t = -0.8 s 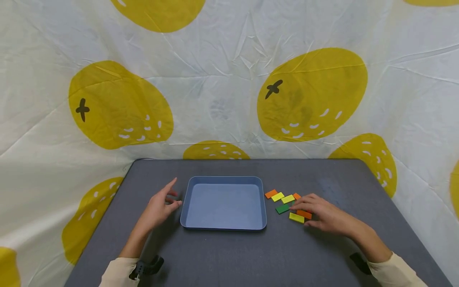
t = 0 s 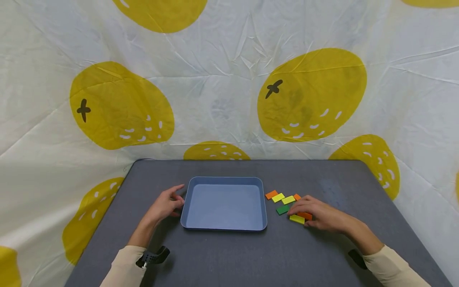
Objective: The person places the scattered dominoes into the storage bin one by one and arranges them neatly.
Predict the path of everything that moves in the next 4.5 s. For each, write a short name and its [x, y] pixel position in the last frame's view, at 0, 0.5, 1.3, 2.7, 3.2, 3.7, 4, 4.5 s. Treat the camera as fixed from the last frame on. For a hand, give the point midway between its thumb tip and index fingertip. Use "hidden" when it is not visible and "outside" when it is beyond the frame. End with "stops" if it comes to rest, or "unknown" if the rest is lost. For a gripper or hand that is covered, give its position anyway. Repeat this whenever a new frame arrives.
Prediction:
yellow domino: [298, 219] [297, 219] [296, 219] [289, 215] [282, 210] [272, 207] [264, 203] [251, 198]
right hand: [303, 221] [302, 222] [301, 221] [293, 217] [286, 213] [275, 208] [268, 207] [255, 202]

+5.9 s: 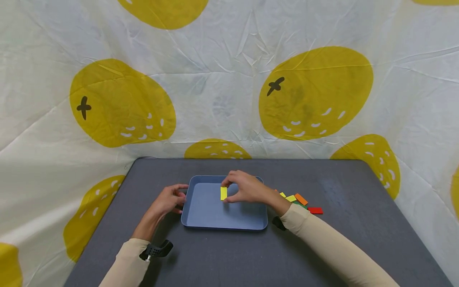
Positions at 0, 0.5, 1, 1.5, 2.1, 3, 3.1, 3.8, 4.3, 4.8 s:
yellow domino: [224, 193] [216, 192] [210, 193] [204, 194] [204, 198] stops
right hand: [228, 196] [219, 195] [213, 195] [208, 196] [206, 201] [215, 193] [218, 192] [239, 186] [259, 183] [276, 188]

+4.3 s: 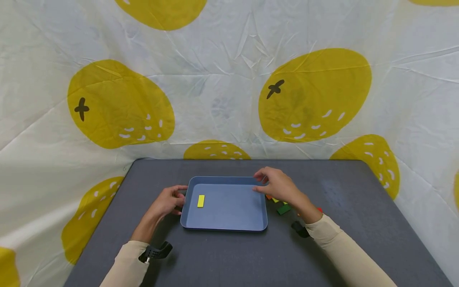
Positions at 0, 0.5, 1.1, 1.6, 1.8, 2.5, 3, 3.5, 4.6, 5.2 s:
yellow domino: [275, 200] [275, 200] [278, 197] [278, 197] [279, 196] [280, 196] [281, 196] [280, 196] [270, 191] [260, 189]
right hand: [258, 186] [275, 190] [283, 198] [282, 199] [282, 198] [285, 199] [286, 199] [285, 198] [276, 193] [266, 191]

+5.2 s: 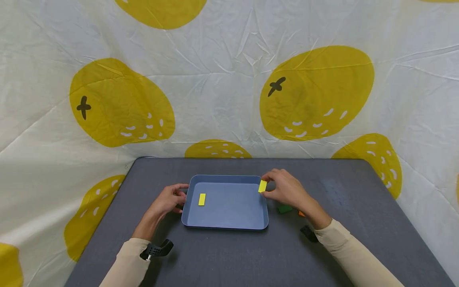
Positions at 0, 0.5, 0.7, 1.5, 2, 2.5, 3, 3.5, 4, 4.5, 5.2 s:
yellow domino: [263, 187] [253, 186] [250, 186] [238, 188] [229, 187] [221, 188] [216, 190] [210, 193] [208, 195] [208, 198] [207, 199]
right hand: [267, 189] [257, 189] [254, 189] [241, 190] [233, 190] [225, 191] [219, 192] [214, 196] [211, 198] [212, 201] [211, 202]

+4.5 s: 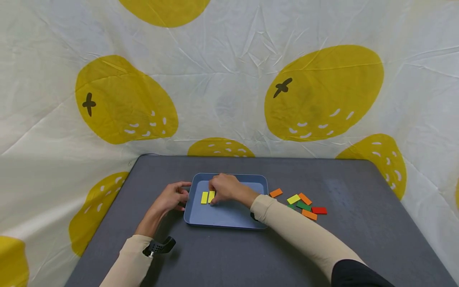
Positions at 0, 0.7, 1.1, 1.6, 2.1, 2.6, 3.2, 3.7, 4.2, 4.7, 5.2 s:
right hand: [215, 200] [215, 201] [214, 199] [219, 193] [230, 190] [248, 188] [275, 187] [293, 196] [297, 201] stops

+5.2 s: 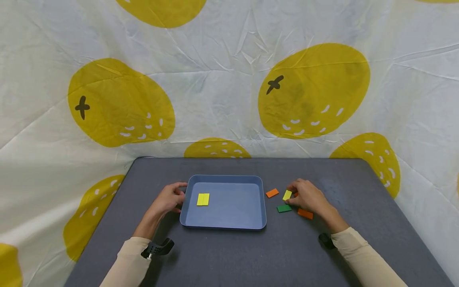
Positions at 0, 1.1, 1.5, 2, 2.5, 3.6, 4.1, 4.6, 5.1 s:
yellow domino: [287, 195] [284, 193] [280, 190] [273, 188] [263, 186] [235, 185] [227, 187] [220, 189] [216, 191]
right hand: [291, 197] [288, 195] [285, 192] [278, 191] [268, 188] [239, 186] [231, 189] [223, 191] [219, 195]

